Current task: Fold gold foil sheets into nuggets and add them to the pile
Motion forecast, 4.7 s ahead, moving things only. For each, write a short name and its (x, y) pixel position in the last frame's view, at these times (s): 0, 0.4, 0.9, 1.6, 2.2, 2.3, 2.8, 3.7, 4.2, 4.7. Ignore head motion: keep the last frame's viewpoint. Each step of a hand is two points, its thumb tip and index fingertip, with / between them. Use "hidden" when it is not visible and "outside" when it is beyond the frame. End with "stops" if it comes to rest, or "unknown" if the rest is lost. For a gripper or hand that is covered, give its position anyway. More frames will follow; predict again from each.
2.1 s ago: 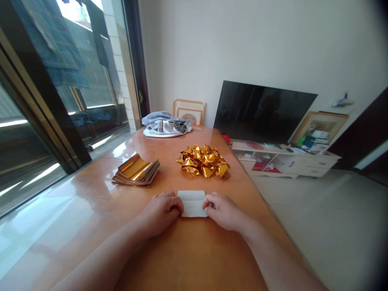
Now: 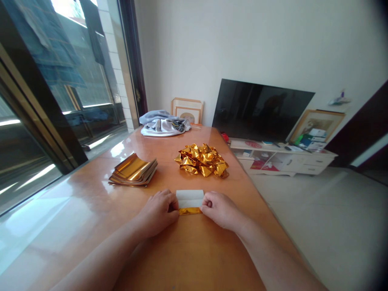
gold foil sheet with white backing: (190, 202) (192, 202) (192, 202) (195, 203) (194, 204) (195, 204) (187, 218) (188, 222) (188, 223) (186, 219)
left hand: (176, 212)/(175, 211) (178, 212)/(186, 217) (178, 214)/(184, 220) (179, 209)/(184, 217) (185, 205)/(186, 210) (186, 206)/(186, 208) (178, 205)/(181, 207) (174, 211)/(179, 212) (176, 213)/(179, 214) (177, 216)/(180, 215)
right hand: (204, 209)/(206, 210) (204, 208)/(205, 209) (207, 206)/(206, 200) (198, 196)/(197, 194) (197, 203)/(198, 196) (194, 201)/(195, 195) (201, 196)/(203, 193) (195, 200)/(199, 204) (200, 211)/(200, 211) (196, 229)/(194, 224)

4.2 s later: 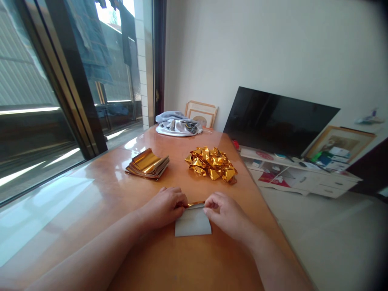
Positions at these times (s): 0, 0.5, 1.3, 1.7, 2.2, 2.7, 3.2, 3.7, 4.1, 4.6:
gold foil sheet with white backing: (193, 220) (193, 216) (191, 219) (191, 221) (189, 219) (192, 218) (193, 218) (193, 213) (193, 207) (192, 209)
left hand: (183, 209)/(186, 210) (184, 211)/(187, 211) (181, 210)/(185, 208) (181, 209)/(185, 208) (174, 204)/(182, 203) (179, 212)/(188, 217) (183, 217)/(188, 216) (183, 227)/(187, 216) (186, 211)/(185, 218) (178, 209)/(187, 204)
right hand: (207, 211)/(207, 211) (201, 227)/(200, 223) (197, 232)/(197, 211) (197, 235)/(194, 211) (192, 232)/(194, 211) (196, 227)/(199, 212) (200, 242)/(200, 218) (201, 232)/(201, 218) (203, 209)/(203, 219) (203, 210)/(207, 204)

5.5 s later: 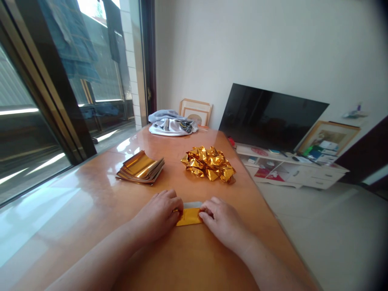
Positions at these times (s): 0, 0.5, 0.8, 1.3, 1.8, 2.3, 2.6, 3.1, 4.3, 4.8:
gold foil sheet with white backing: (191, 214) (189, 215) (187, 215) (182, 216) (183, 212) (182, 213) (181, 212) (183, 213) (199, 214) (197, 212)
left hand: (177, 213)/(181, 216) (176, 213)/(180, 216) (175, 213)/(180, 215) (172, 210)/(180, 214) (168, 217)/(178, 215) (174, 212)/(176, 212) (175, 210)/(176, 210) (175, 209)/(179, 210) (191, 218)/(197, 222) (190, 217)/(197, 222)
right hand: (203, 213)/(203, 215) (202, 213)/(198, 217) (202, 218)/(198, 221) (185, 228)/(186, 226) (188, 219)/(187, 222) (190, 218)/(188, 220) (189, 218)/(185, 220) (189, 222)/(185, 222) (213, 220)/(206, 216) (205, 212)/(201, 213)

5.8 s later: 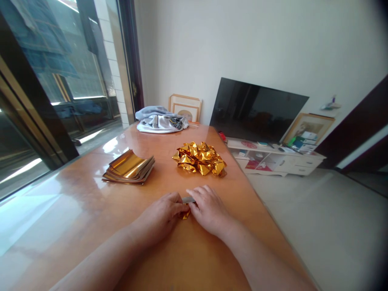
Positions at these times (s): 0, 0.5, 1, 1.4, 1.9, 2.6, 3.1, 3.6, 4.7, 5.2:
gold foil sheet with white backing: (187, 208) (184, 210) (185, 210) (184, 211) (183, 213) (180, 215) (183, 215) outside hidden hidden
left hand: (181, 213)/(188, 220) (179, 209)/(184, 207) (178, 210)/(176, 210) (176, 207)/(176, 209) (174, 212)/(173, 209) (171, 214)/(172, 213) (172, 214)/(178, 215) outside unknown
right hand: (192, 203)/(187, 192) (192, 204)/(189, 205) (193, 206)/(192, 209) (192, 204)/(190, 206) (192, 205)/(191, 207) (191, 208)/(188, 209) (194, 212)/(192, 210) (196, 284)/(191, 275) unknown

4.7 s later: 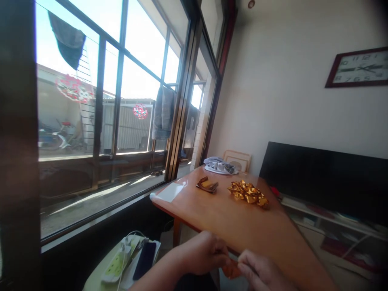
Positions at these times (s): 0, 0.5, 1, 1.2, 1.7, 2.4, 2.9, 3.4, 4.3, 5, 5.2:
gold foil sheet with white backing: (232, 268) (234, 257) (234, 257) (233, 254) (234, 254) (238, 256) (238, 243) (232, 235) (237, 246) (239, 252) (238, 255)
left hand: (227, 266)/(228, 272) (232, 250)/(226, 256) (230, 249)/(224, 258) (227, 243)/(223, 254) (233, 245)/(232, 253) (235, 236)/(233, 247) (234, 233)/(231, 234) (233, 230)/(231, 232) (237, 235)/(234, 227) (235, 234)/(233, 239) (235, 234)/(232, 241)

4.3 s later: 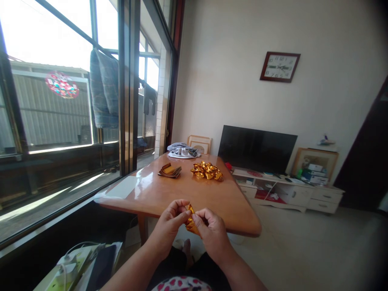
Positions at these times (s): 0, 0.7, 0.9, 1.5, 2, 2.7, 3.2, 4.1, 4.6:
gold foil sheet with white backing: (192, 221) (193, 226) (192, 228) (191, 220) (193, 222) (191, 218) (196, 214) (197, 214) (195, 218)
left hand: (191, 212)/(190, 205) (189, 212)/(189, 216) (190, 211)/(187, 218) (186, 209)/(185, 206) (191, 214)/(189, 221) (196, 212)/(192, 220) (196, 213)/(194, 217) stops
right hand: (195, 216)/(194, 223) (194, 218)/(193, 224) (193, 218)/(193, 225) (199, 218)/(199, 224) (202, 216)/(204, 222) (210, 206)/(208, 211) (203, 211)/(200, 213) (202, 210)/(202, 214) (207, 207)/(206, 211)

